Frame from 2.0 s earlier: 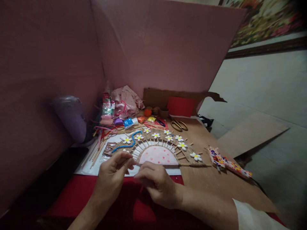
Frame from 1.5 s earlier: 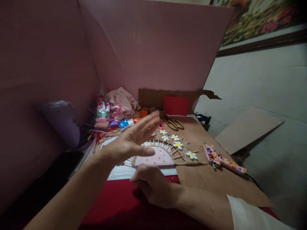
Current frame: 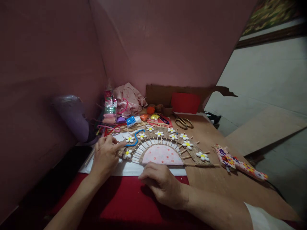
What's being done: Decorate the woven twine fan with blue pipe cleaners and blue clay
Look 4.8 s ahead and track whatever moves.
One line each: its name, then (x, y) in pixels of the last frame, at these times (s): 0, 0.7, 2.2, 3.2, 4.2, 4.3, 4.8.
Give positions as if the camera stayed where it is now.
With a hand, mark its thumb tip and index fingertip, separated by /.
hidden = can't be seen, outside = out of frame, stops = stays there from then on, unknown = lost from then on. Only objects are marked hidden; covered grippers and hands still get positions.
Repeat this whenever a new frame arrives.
left hand: (117, 147)/(128, 144) (124, 146)/(134, 145) (111, 151)/(115, 148) (115, 151)/(117, 141) (118, 146)/(120, 138) (116, 146)/(118, 139) (113, 152)/(115, 144)

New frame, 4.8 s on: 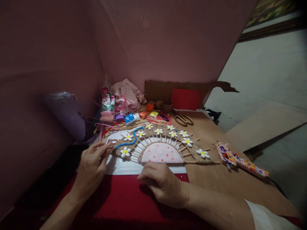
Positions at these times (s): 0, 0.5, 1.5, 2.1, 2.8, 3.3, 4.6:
left hand: (110, 151)/(112, 143) (110, 151)/(114, 143) (129, 142)/(133, 137) (128, 141)/(131, 137) (128, 139)/(130, 132) (134, 120)/(138, 119) (137, 128)/(144, 123)

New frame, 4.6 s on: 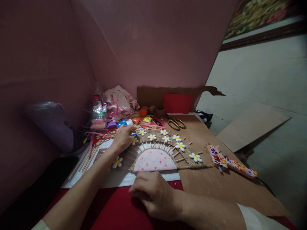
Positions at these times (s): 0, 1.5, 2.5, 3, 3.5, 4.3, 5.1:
left hand: (130, 135)/(137, 130) (159, 159)/(162, 159) (137, 139)/(147, 141) (140, 140)/(152, 142) (141, 139)/(157, 146) (142, 140)/(159, 146) (139, 138)/(152, 139)
right hand: (137, 194)/(131, 197) (140, 171)/(146, 176) (155, 151)/(157, 146) (165, 143)/(165, 147) (163, 144)/(163, 149) (166, 145)/(165, 148) (170, 146)/(165, 156)

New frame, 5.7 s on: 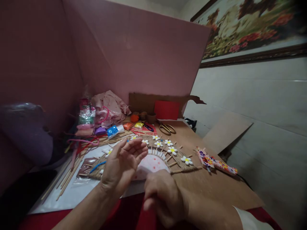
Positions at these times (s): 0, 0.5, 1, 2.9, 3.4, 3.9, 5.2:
left hand: (129, 139)/(141, 140) (162, 167)/(166, 171) (165, 173)/(167, 180) unknown

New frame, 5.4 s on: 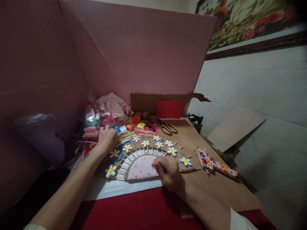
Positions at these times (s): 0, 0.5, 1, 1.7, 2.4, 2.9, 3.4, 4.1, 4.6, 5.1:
small clear bag of blue clay: (117, 130) (116, 129) (159, 158) (156, 158) (157, 160) (158, 161) (157, 161) (151, 156) (149, 164) (150, 164)
left hand: (117, 134)/(116, 138) (116, 129)/(115, 131) (150, 146)/(150, 149) (147, 152)/(150, 149) (148, 156)/(152, 159) (152, 158)/(154, 160) (152, 159)/(152, 163) (140, 150)/(147, 152) (148, 159)/(153, 159) (152, 159)/(153, 165)
right hand: (155, 164)/(154, 171) (154, 164)/(155, 171) (151, 163)/(152, 151) (152, 160)/(150, 156) (152, 162)/(150, 158) (153, 161)/(150, 158) (153, 162)/(147, 159) (156, 159)/(151, 152) (152, 160)/(151, 161) (156, 159)/(152, 161)

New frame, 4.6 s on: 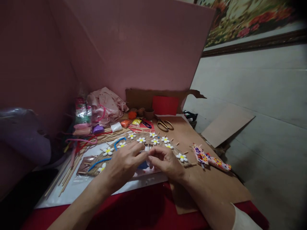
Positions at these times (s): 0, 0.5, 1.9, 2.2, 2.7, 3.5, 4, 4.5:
small clear bag of blue clay: (143, 163) (144, 162) (140, 157) (139, 161) (141, 154) (142, 154) (142, 154) (142, 159)
left hand: (143, 157)/(149, 157) (148, 157)/(149, 163) (141, 145)/(144, 144) (143, 147)/(143, 146) (144, 146)/(143, 149) stops
right hand: (147, 157)/(147, 159) (151, 157)/(147, 159) (149, 158)/(144, 149) (145, 162)/(142, 158) (150, 157)/(145, 148) (149, 160)/(145, 152) (149, 158)/(146, 152) (148, 162)/(150, 162)

